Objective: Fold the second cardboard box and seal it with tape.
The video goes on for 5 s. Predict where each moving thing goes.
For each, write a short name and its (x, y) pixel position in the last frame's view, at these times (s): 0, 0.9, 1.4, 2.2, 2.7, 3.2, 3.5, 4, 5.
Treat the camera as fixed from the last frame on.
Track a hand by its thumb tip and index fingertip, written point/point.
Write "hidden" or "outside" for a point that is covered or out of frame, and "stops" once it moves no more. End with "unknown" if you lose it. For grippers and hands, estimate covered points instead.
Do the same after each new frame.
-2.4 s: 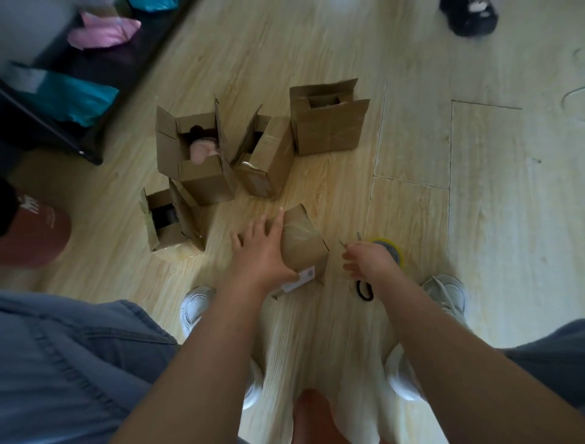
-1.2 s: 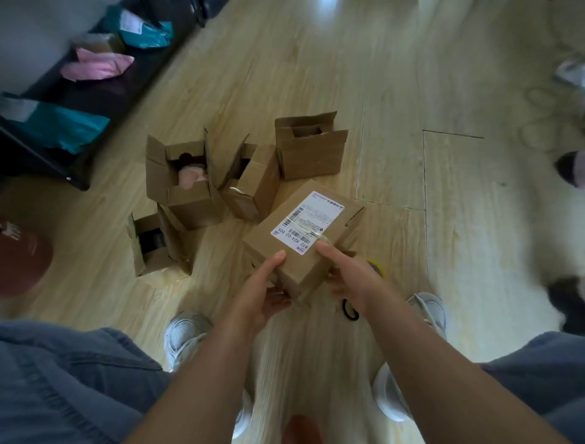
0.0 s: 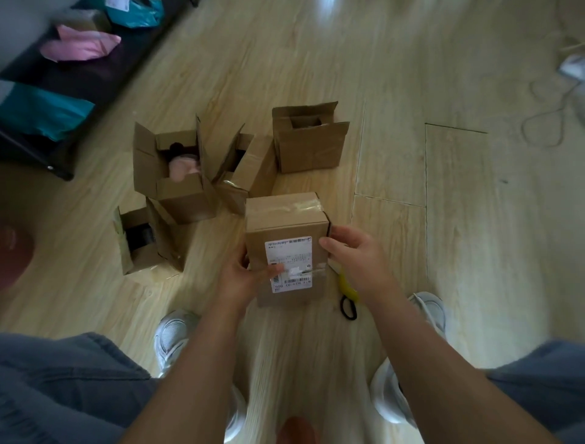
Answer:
closed cardboard box with white shipping label: (287, 249) (283, 276) (288, 272) (287, 275) (287, 275) (287, 275) (287, 275) (287, 275) (291, 276)
yellow tape roll: (348, 286) (348, 286) (358, 268) (337, 250) (306, 273) (313, 278) (326, 284) (331, 264) (321, 234)
left hand: (284, 270)/(270, 245) (274, 271)/(266, 276) (273, 264)/(246, 235) (316, 234)/(311, 233) (287, 235)/(289, 243) (292, 248)/(294, 252) (293, 234)/(294, 237) (278, 206)/(277, 207) (277, 219)/(268, 222)
right hand: (323, 241)/(321, 227) (310, 270)/(311, 250) (356, 288)/(357, 287) (355, 261)/(349, 261) (332, 270)/(323, 270) (314, 263)/(323, 270) (313, 256)/(329, 284) (328, 244)/(339, 270) (319, 236)/(333, 248)

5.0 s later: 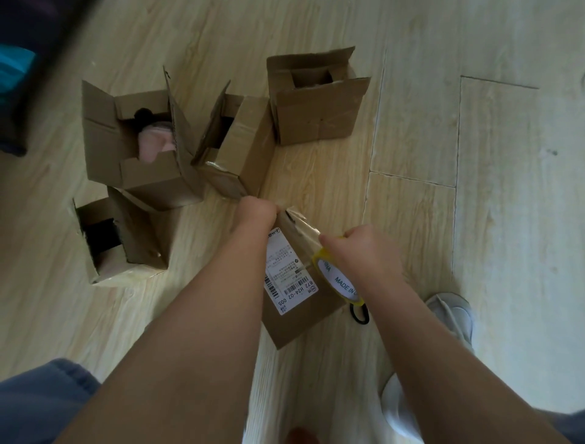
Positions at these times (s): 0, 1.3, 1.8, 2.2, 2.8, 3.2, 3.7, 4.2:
closed cardboard box with white shipping label: (292, 277) (287, 283) (285, 284) (285, 286) (286, 287) (285, 287) stops
yellow tape roll: (340, 276) (340, 286) (336, 282) (360, 311) (364, 341) (359, 339) (355, 337) (354, 334)
left hand: (274, 208)/(263, 210) (282, 219)/(295, 220) (283, 221)/(295, 221) (279, 220)/(294, 226) (278, 219)/(290, 223) (279, 219)/(291, 224) (288, 228)/(292, 218) (295, 229)/(285, 222)
right hand: (328, 236)/(346, 255) (323, 241)/(345, 265) (316, 247)/(329, 279) (337, 271)/(352, 311) (346, 299)/(368, 340) (339, 299)/(356, 339) stops

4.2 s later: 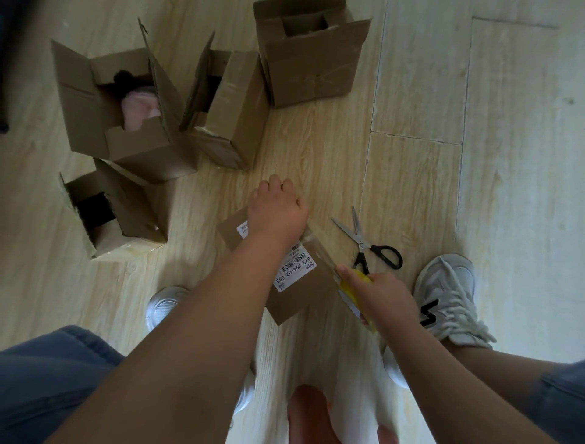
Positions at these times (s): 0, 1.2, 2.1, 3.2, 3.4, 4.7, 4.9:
closed cardboard box with white shipping label: (283, 257) (277, 256) (267, 252) (265, 254) (268, 250) (268, 217) (269, 213)
yellow tape roll: (356, 297) (359, 298) (355, 289) (353, 290) (352, 293) (330, 215) (345, 239)
left hand: (293, 195)/(283, 188) (307, 223)/(304, 221) (323, 247)/(326, 245) (311, 295)/(234, 272) (302, 298)/(253, 254) (264, 202)/(253, 160) (261, 194)/(251, 152)
right hand: (341, 262)/(362, 300) (337, 258)/(367, 292) (331, 263)/(350, 277) (332, 275)/(331, 270) (331, 269)/(333, 266) (329, 168)/(334, 207) (333, 185)/(353, 230)

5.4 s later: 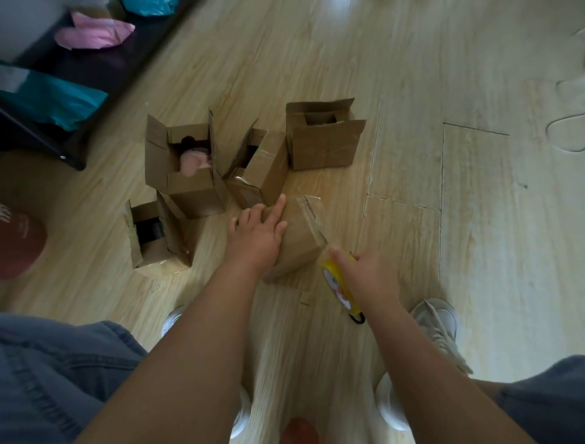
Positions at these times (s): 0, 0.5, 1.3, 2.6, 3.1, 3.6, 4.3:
closed cardboard box with white shipping label: (289, 237) (291, 232) (285, 236) (288, 238) (285, 250) (287, 270) (278, 255)
yellow tape roll: (342, 287) (331, 271) (332, 265) (332, 271) (335, 266) (346, 286) (321, 262)
left hand: (280, 217)/(278, 190) (282, 211)/(277, 187) (317, 219)/(318, 212) (318, 227)/(303, 184) (295, 264)/(285, 194) (289, 269)/(288, 209) (268, 222)/(256, 203)
right hand: (333, 245)/(349, 278) (327, 242)/(333, 275) (326, 241)/(329, 267) (325, 246)/(330, 272) (315, 270)/(329, 277) (335, 260)/(355, 289) (319, 247)/(324, 266)

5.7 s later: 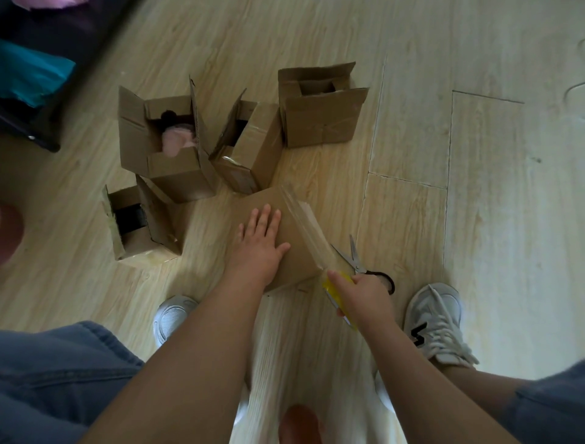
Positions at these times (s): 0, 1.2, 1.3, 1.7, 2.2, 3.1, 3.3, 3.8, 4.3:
closed cardboard box with white shipping label: (277, 239) (280, 238) (281, 240) (280, 241) (273, 235) (276, 244) (277, 238) (251, 253) (249, 277)
yellow tape roll: (340, 295) (333, 281) (334, 281) (339, 279) (338, 281) (335, 278) (338, 279) (335, 271) (324, 242)
left hand: (284, 239)/(274, 206) (311, 211)/(299, 191) (312, 212)/(298, 185) (307, 206)/(290, 180) (326, 246)/(333, 254) (282, 193)/(283, 179) (303, 221)/(295, 192) (297, 276)/(260, 240) (301, 247)/(293, 231)
right hand: (332, 267)/(339, 297) (327, 267)/(330, 292) (327, 267)/(331, 291) (329, 263)/(333, 289) (330, 262)/(336, 289) (327, 263)/(337, 286) (328, 263)/(339, 288) (329, 272)/(333, 264) (337, 243)/(326, 227)

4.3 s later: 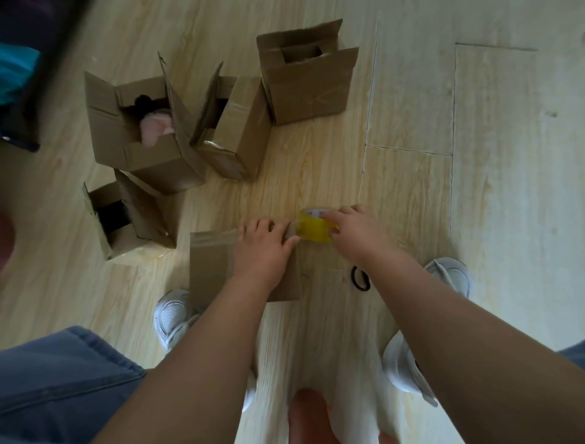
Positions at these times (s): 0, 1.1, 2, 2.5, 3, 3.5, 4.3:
closed cardboard box with white shipping label: (243, 267) (250, 276) stops
black-handled scissors: (360, 273) (361, 248) (360, 253) (331, 274) (311, 252) (318, 252) (324, 257)
left hand: (295, 232)/(286, 215) (301, 227)/(297, 197) (287, 214)/(283, 208) (283, 232)/(278, 220) stops
right hand: (333, 224)/(321, 208) (362, 265)/(387, 245) (343, 265)/(355, 267) (320, 277)/(332, 301) (300, 249)/(313, 272) (307, 254)/(327, 275) (316, 266)/(333, 285)

